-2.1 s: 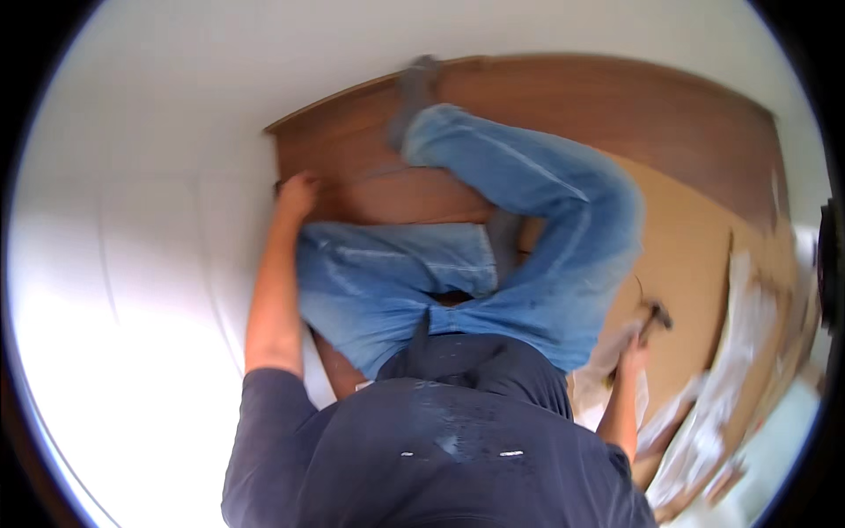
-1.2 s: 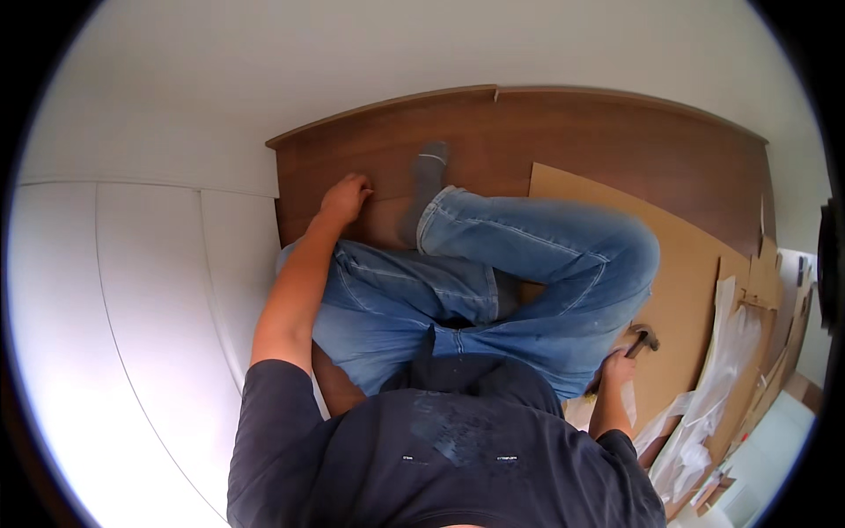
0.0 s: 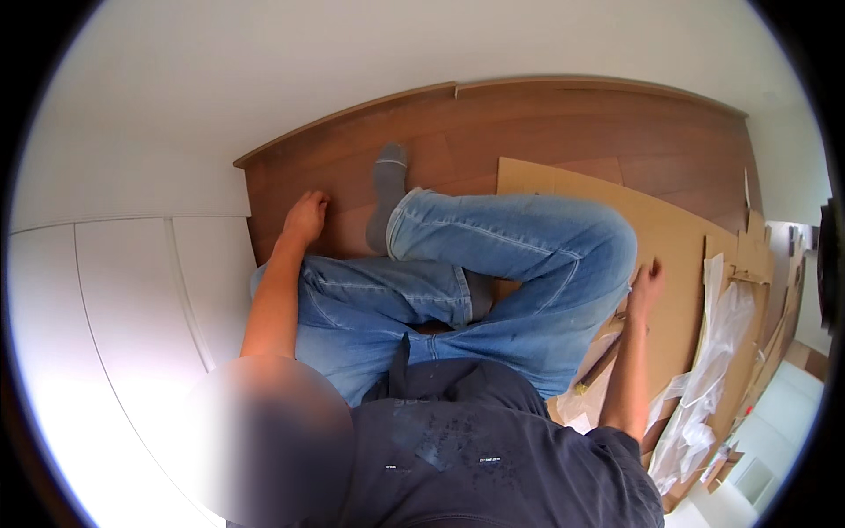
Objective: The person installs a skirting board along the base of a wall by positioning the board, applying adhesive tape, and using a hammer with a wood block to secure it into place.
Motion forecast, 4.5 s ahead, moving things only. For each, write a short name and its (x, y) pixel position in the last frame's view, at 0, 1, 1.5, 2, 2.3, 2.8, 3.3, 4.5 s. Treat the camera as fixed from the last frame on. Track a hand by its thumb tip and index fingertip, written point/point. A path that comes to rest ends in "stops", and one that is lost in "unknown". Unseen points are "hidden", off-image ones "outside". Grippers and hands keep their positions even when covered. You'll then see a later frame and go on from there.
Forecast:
long skirting board with white backing: (607, 82) (597, 112) (595, 126) stops
left hand: (322, 204)/(322, 202) (319, 204)/(314, 210) (320, 193)/(317, 207) (321, 189)/(317, 205) (314, 187)/(313, 201) (299, 192)/(298, 197) (434, 156)/(436, 147) (515, 187)/(505, 174)
right hand: (641, 264)/(651, 258) (492, 132)/(492, 129) (445, 96)/(458, 98) (449, 98)/(459, 98) (499, 91)/(501, 90) (589, 303)/(586, 302) (569, 253)/(566, 248) (522, 176)/(536, 195)

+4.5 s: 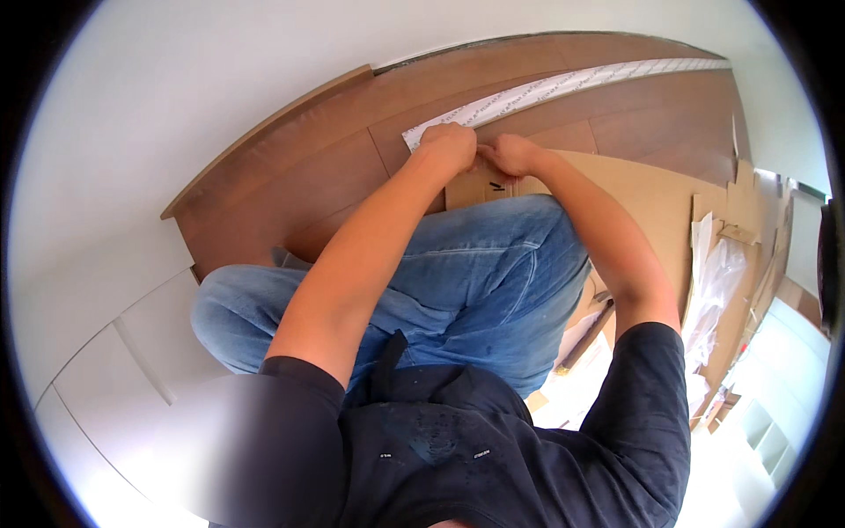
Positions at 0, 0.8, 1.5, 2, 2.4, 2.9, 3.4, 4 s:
small brown cardboard piece: (462, 187) (461, 183) (462, 183) (461, 183) (411, 143) (365, 195) (372, 220) (370, 201)
left hand: (472, 168)/(458, 153) (473, 158)/(468, 154) (468, 171)/(457, 167) (460, 177)/(453, 174) (402, 134)/(403, 124) (360, 162)/(374, 152) (383, 149)/(386, 174) (378, 134)/(381, 159)
right hand: (480, 151)/(499, 171) (474, 154)/(477, 169) (482, 165)/(486, 181) (480, 173)/(491, 175) (483, 174)/(496, 174) (399, 168)/(400, 176) (388, 166)/(391, 184) (382, 171)/(376, 174)

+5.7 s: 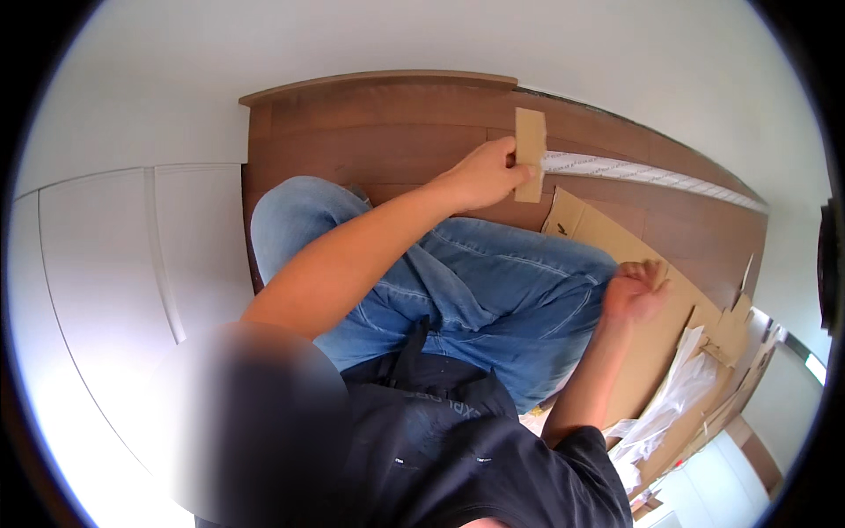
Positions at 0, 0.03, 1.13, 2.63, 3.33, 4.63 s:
small brown cardboard piece: (529, 154) (536, 156) (546, 94) (539, 96) (525, 90) hidden
torn white-backed cardboard scrap: (660, 273) (649, 268) (622, 267) stops
left hand: (531, 167)/(530, 158) (539, 173)/(539, 162) (498, 105)/(500, 80) (503, 101)/(505, 85) stops
right hand: (666, 275)/(652, 261) (661, 273)/(649, 260) (574, 110)/(572, 106) (566, 103)/(560, 101) (541, 92)/(543, 96) (510, 102)/(510, 92)

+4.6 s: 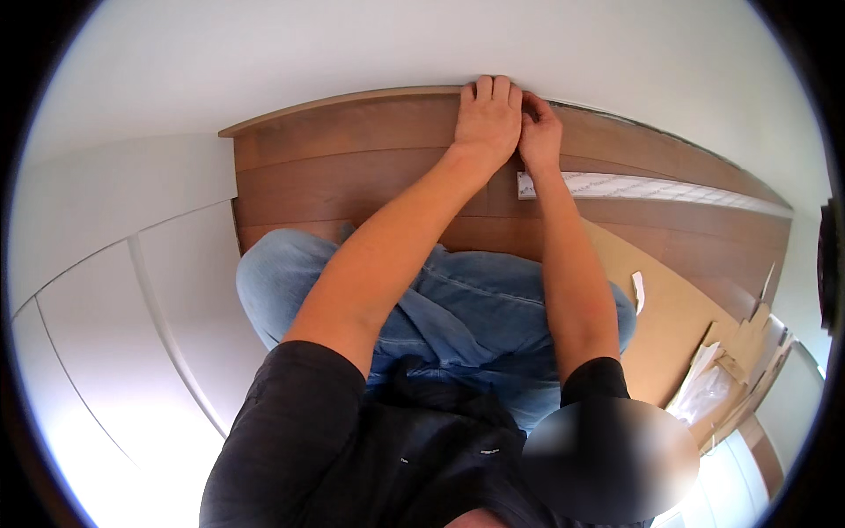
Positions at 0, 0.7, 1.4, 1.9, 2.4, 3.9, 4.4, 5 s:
short brown skirting board: (366, 95) (368, 94) (376, 89) (397, 76) stops
left hand: (513, 115)/(509, 92) (456, 86)/(464, 103) (478, 86)/(485, 104) (341, 121)/(338, 119) (332, 176)/(330, 169) (558, 188)/(560, 181) (712, 282)/(716, 271) unknown
right hand: (521, 111)/(521, 98) (520, 92)/(521, 101) (522, 92)/(525, 102) (560, 127)/(558, 125) (625, 370)/(628, 366) (587, 398)/(597, 397) (578, 406)/(592, 403) (573, 408)/(588, 403)

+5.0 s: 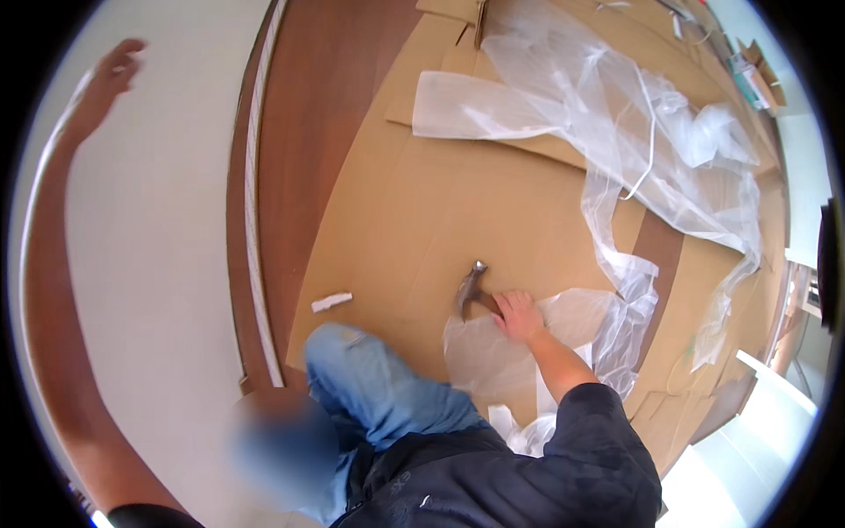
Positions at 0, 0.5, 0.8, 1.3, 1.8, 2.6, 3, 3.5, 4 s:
left hand: (139, 61)/(142, 44) (234, 466)/(222, 439) (271, 470)/(254, 446) (229, 466)/(231, 439) (117, 247)/(123, 252) unknown
right hand: (495, 318)/(497, 294) (496, 319)/(495, 295) (487, 312)/(487, 290) (420, 443)/(431, 413) (761, 314)/(757, 319) unknown

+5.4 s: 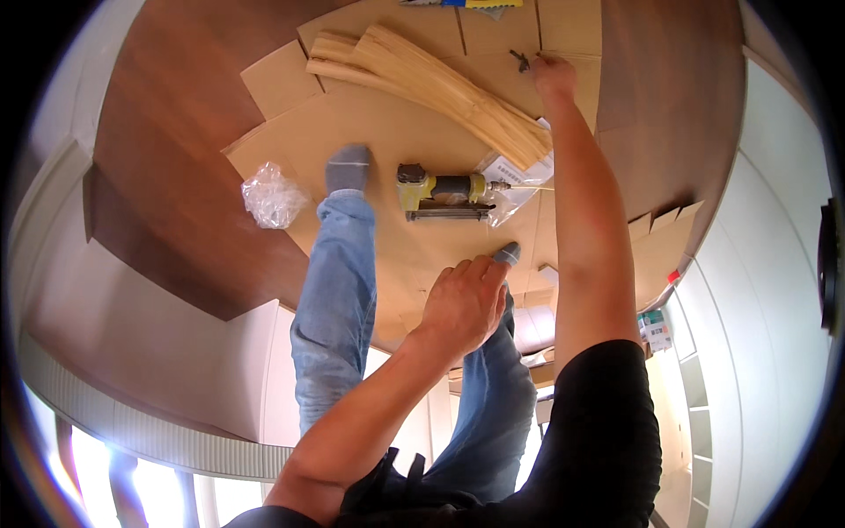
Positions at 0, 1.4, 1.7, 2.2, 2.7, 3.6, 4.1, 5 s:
yellow and black nail gun: (442, 190) (442, 190) (442, 190) (442, 190) (442, 190) (442, 190) (438, 187) (511, 323)
small strip of nails: (520, 59) (514, 63) (547, 125) (440, 203) (467, 212) (422, 192) hidden hidden
thin yellow air hose: (535, 187) (535, 187) (535, 187) (535, 187) (535, 187) (535, 187) (535, 187) (617, 429)
left hand: (499, 288)/(503, 270) (503, 280)/(511, 263) (500, 258)/(498, 235) (438, 207)/(466, 213) (466, 218)/(484, 209) (418, 188)/(437, 184) (397, 210)/(411, 188) (381, 273)/(386, 274)
right hand: (534, 60)/(538, 64) (523, 50)/(526, 54) (556, 101)/(552, 102) (509, 186)/(513, 179) (507, 52)/(515, 54) (481, 40)/(480, 25) (448, 202)/(445, 190) (509, 354)/(515, 338)

